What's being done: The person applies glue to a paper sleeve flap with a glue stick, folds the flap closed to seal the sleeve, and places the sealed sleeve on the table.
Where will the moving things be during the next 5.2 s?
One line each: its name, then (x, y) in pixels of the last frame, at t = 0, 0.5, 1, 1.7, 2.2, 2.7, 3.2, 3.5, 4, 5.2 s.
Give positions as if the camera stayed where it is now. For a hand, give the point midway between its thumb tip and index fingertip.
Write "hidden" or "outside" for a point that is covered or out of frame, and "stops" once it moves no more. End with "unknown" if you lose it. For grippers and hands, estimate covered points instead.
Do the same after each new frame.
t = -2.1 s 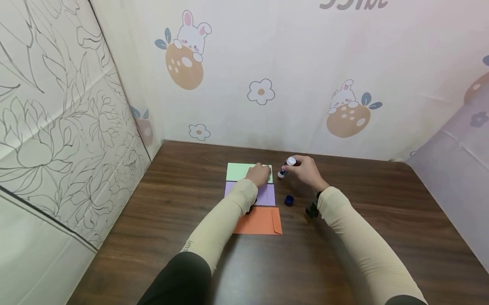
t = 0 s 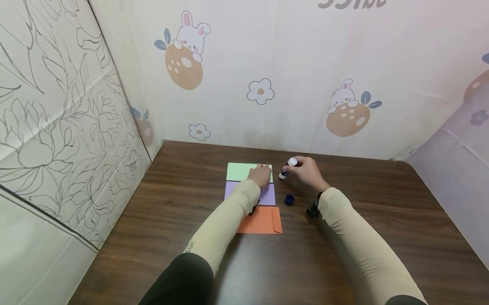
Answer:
glue stick: (288, 169) (288, 169) (288, 169) (290, 170) (289, 170) (289, 170) (288, 172) (287, 174) (285, 178) (282, 190)
left hand: (277, 175) (276, 175) (274, 178) (273, 178) (273, 179) (273, 177) (273, 177) (273, 178) (276, 178) (270, 187)
right hand: (293, 167) (293, 167) (293, 167) (295, 168) (294, 168) (294, 169) (292, 171) (293, 173) (291, 177) (287, 190)

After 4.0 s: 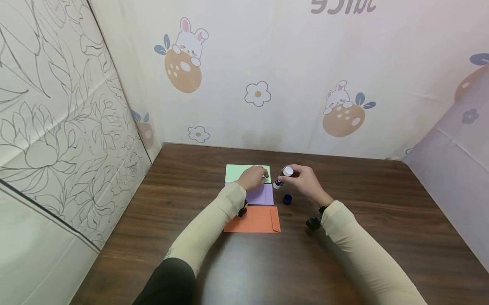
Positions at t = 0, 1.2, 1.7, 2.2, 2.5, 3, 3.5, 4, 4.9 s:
glue stick: (283, 178) (279, 189) (278, 193) (276, 194) (275, 195) (275, 195) (275, 194) (274, 195) (272, 197)
left hand: (274, 178) (268, 187) (267, 192) (276, 200) (280, 204) (281, 205) (280, 204) (279, 204) (276, 199)
right hand: (288, 176) (284, 189) (283, 194) (281, 196) (280, 197) (280, 196) (283, 193) (289, 191) (290, 203)

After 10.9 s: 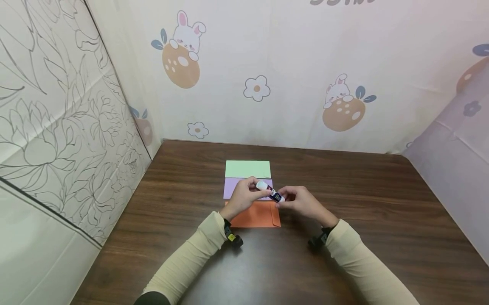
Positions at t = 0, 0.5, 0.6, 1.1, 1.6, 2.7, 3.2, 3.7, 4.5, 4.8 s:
glue stick: (271, 191) (271, 192) (271, 192) (272, 193) (271, 191) (275, 192) (278, 192) (278, 193) (287, 192) (291, 192)
left hand: (275, 192) (275, 192) (275, 193) (276, 194) (275, 192) (278, 192) (282, 192) (284, 194) (285, 192) (288, 191)
right hand: (284, 203) (284, 203) (284, 203) (286, 203) (285, 203) (284, 197) (283, 195) (286, 197) (295, 197) (300, 198)

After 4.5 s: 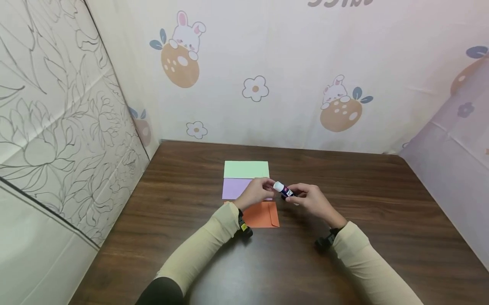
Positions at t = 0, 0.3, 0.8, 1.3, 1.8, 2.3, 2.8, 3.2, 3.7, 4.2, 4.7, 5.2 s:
dark blue glue stick cap: (283, 197) (283, 197) (283, 197) (283, 191) (281, 191) (279, 190) (273, 184) (270, 186) (265, 188) (265, 190) stops
left hand: (283, 191) (287, 190) (294, 193) (296, 194) (294, 195) (290, 192) (285, 186) (281, 188) (276, 190) (276, 192) (278, 194) (280, 195)
right hand: (293, 196) (298, 196) (303, 198) (304, 198) (303, 197) (302, 197) (301, 197) (300, 197) (297, 198) (294, 199) (290, 201) (291, 201)

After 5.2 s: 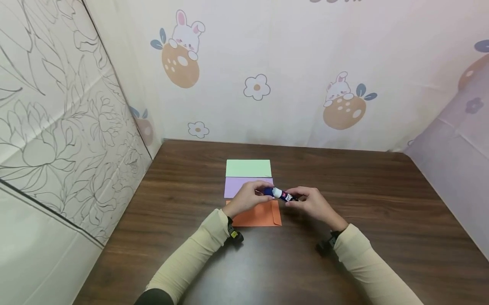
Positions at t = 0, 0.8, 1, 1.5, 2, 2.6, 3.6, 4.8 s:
dark blue glue stick cap: (268, 191) (270, 190) (271, 190) (270, 192) (268, 190) (270, 194) (272, 193) (278, 186)

